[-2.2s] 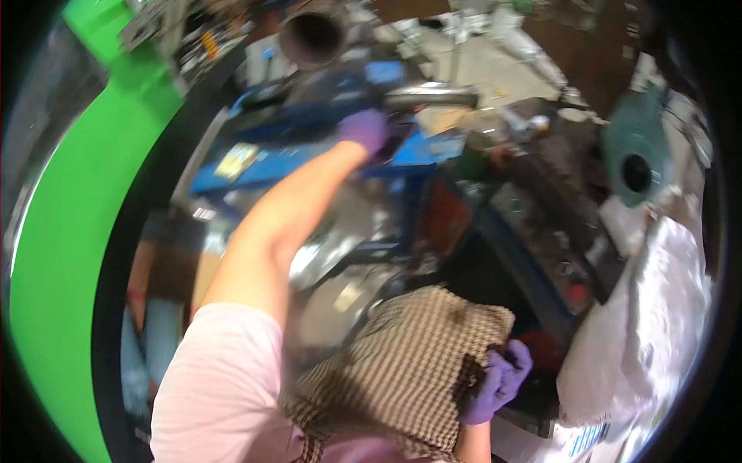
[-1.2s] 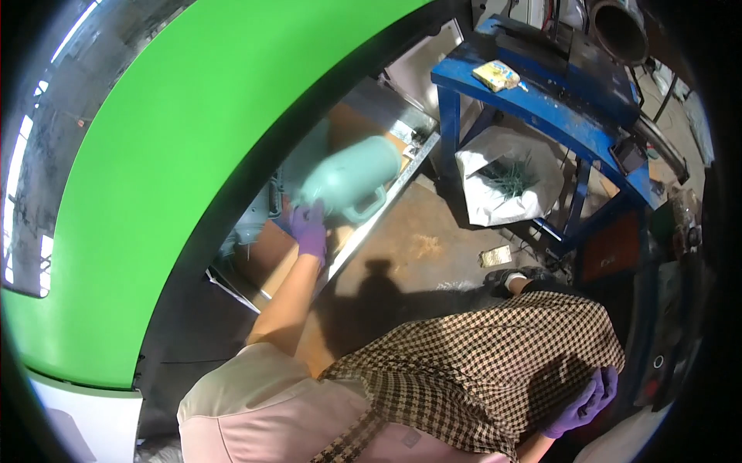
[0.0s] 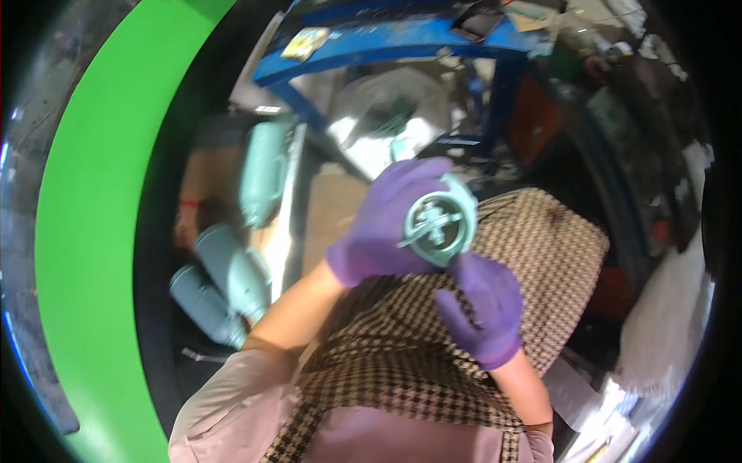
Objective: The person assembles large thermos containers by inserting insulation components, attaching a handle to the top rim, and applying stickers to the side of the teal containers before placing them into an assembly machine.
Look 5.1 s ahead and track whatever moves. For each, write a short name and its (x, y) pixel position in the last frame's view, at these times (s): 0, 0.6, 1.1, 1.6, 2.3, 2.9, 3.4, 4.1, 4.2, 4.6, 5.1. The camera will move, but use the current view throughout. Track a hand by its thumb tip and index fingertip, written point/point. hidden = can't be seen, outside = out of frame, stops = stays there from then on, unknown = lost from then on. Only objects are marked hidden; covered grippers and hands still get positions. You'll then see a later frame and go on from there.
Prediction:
teal thermos shell: (438, 214) (548, 265) (405, 97) (466, 248) (606, 319) (633, 320) (661, 372) (608, 298) (603, 297) (589, 286) (577, 285)
blue and white sticker: hidden hidden hidden hidden hidden hidden hidden hidden (635, 362) (603, 244) (593, 157)
left hand: (451, 254)/(452, 184) (465, 254)/(463, 220) (379, 107)/(358, 69) (410, 200)/(400, 143) (482, 270)/(501, 195) (498, 279)/(537, 234) (517, 299)/(540, 253) (444, 341)/(469, 349) (459, 313)/(478, 337) (451, 349)/(473, 361) (426, 307)/(422, 238)
right hand: (447, 291)/(449, 263) (433, 261)/(429, 243) unknown

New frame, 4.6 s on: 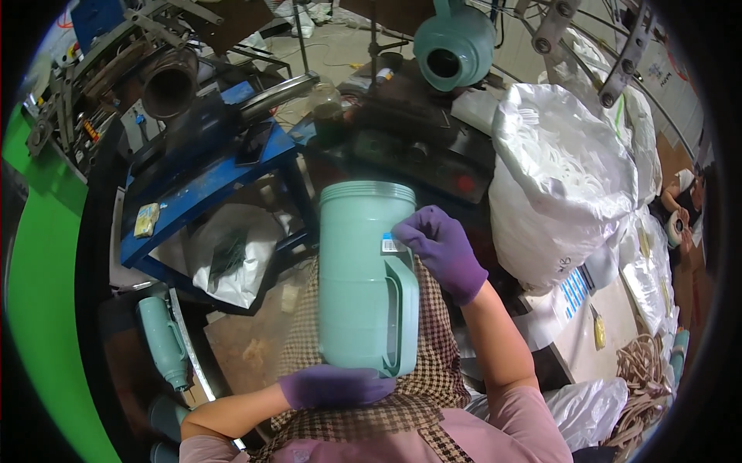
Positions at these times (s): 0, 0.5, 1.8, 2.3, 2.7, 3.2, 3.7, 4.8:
teal thermos shell: (365, 280) (291, 287) (145, 113) stops
teal thermos shell: (453, 49) (453, 49) (434, 28) (382, 178) (344, 281) (318, 287) (362, 305) (363, 296)
beige arched handle: hidden hidden hidden hidden hidden hidden (502, 155) (350, 149)
blue and white sticker: (391, 243) (338, 202) hidden hidden hidden hidden hidden hidden
left hand: (365, 388)/(391, 384) (300, 368)/(267, 327) (437, 94)/(462, 59) unknown
right hand: (403, 234)/(404, 233) (367, 203)/(385, 171) (342, 316)/(329, 294) (671, 344)/(673, 336) (625, 402)/(628, 387) (664, 350)/(665, 350) (610, 205)/(599, 203) (413, 217)/(411, 213)

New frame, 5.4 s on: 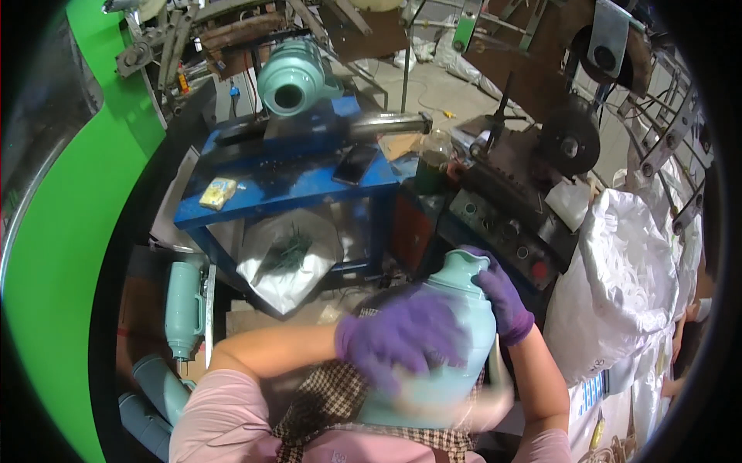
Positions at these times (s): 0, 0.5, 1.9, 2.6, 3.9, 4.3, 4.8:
teal thermos shell: (292, 79) (286, 62) (572, 138) stops
teal thermos shell: (183, 309) (183, 309) (183, 309) (173, 298) (328, 320) (268, 251) (305, 309)
left hand: (428, 339)/(442, 325) (297, 115)/(306, 76) (360, 345)/(367, 323) (174, 320)/(165, 322) (359, 356)/(360, 335) (264, 261)/(233, 226) (300, 307)/(278, 282)
right hand: (491, 266)/(474, 253) (644, 373)/(649, 359) (553, 393)/(555, 381) (431, 395)/(431, 383) (361, 398)/(360, 369) (623, 278)/(629, 266) (629, 234)/(643, 232)

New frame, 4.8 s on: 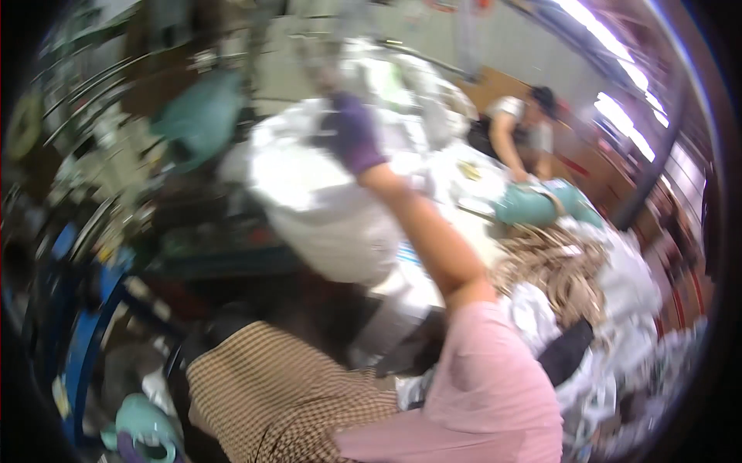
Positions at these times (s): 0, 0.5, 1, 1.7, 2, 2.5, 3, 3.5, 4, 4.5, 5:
teal thermos shell: (199, 119) (199, 119) (199, 119) (199, 119) (199, 119) (199, 119) (199, 119) (199, 119) (199, 119) (193, 110) (193, 367)
teal thermos shell: (145, 428) (188, 405) (193, 392) (223, 360) (221, 361) (224, 363) (144, 401) hidden (14, 248) hidden hidden
blue and white sticker: hidden hidden hidden hidden hidden (220, 322) (160, 317) hidden hidden hidden hidden
left hand: (158, 427)/(130, 424) (197, 433)/(161, 410) (214, 423)/(186, 396) (261, 452)/(281, 440) (276, 441)/(293, 425) (270, 428)/(316, 425) outside/(189, 453) (54, 337)/(38, 299) (35, 289)/(38, 252) (180, 164)/(192, 132) (51, 356)/(34, 285)
right hand: (314, 139)/(325, 125) outside/(192, 452) (202, 430)/(200, 426) (436, 273)/(442, 265) (439, 272)/(442, 270) (221, 314)/(228, 316) (184, 301)/(191, 264) (202, 352)/(197, 344) (196, 360)/(189, 353) (281, 380)/(264, 378) (508, 269)/(509, 260)

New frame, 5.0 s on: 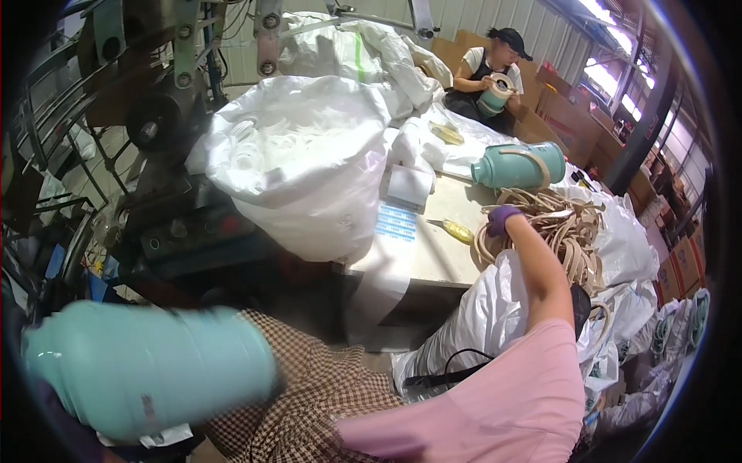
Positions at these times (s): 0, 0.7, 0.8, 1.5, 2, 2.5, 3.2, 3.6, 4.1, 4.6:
teal thermos shell: (151, 368) (188, 384) (177, 390) (113, 405) (87, 430) (133, 413) (529, 164) stops
teal thermos shell: hidden hidden hidden hidden hidden hidden (58, 376) (106, 198) (167, 113) (155, 123)
beige arched handle: hidden (366, 119) (121, 222) (50, 327) (65, 364) (206, 462) (509, 207) stops
right hand: (491, 233)/(492, 223) (430, 136)/(417, 127) (273, 210)/(260, 199) (176, 297)/(159, 272) (209, 338)/(170, 305) (201, 262)/(187, 259) (422, 205)/(417, 186) (262, 365)/(249, 361) (238, 372)/(226, 369) (247, 367)/(235, 365)

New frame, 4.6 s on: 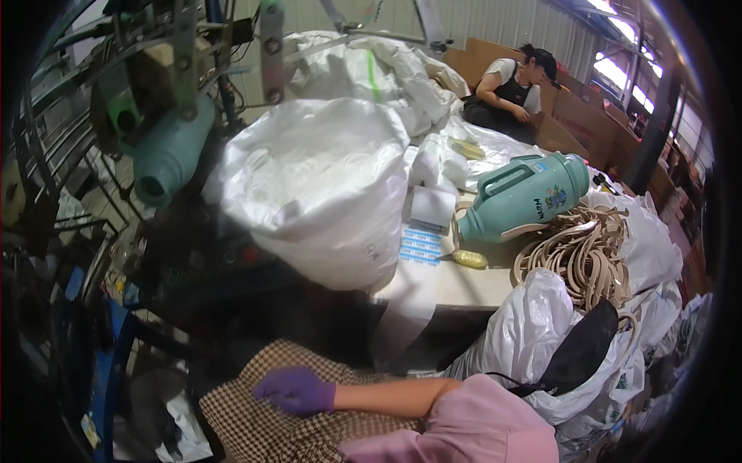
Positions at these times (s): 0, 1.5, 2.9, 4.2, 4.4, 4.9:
teal thermos shell: hidden outside (193, 447) (132, 439) (179, 462) (185, 458)
left hand: (160, 438)/(147, 428) outside (227, 454)/(184, 432) (141, 450)/(108, 446) outside/(156, 457) (209, 454)/(169, 448)
right hand: (271, 394)/(259, 393) (287, 402)/(272, 401) (231, 452)/(205, 434) (352, 149)/(352, 138) (303, 159)/(299, 156) (266, 430)/(254, 429)

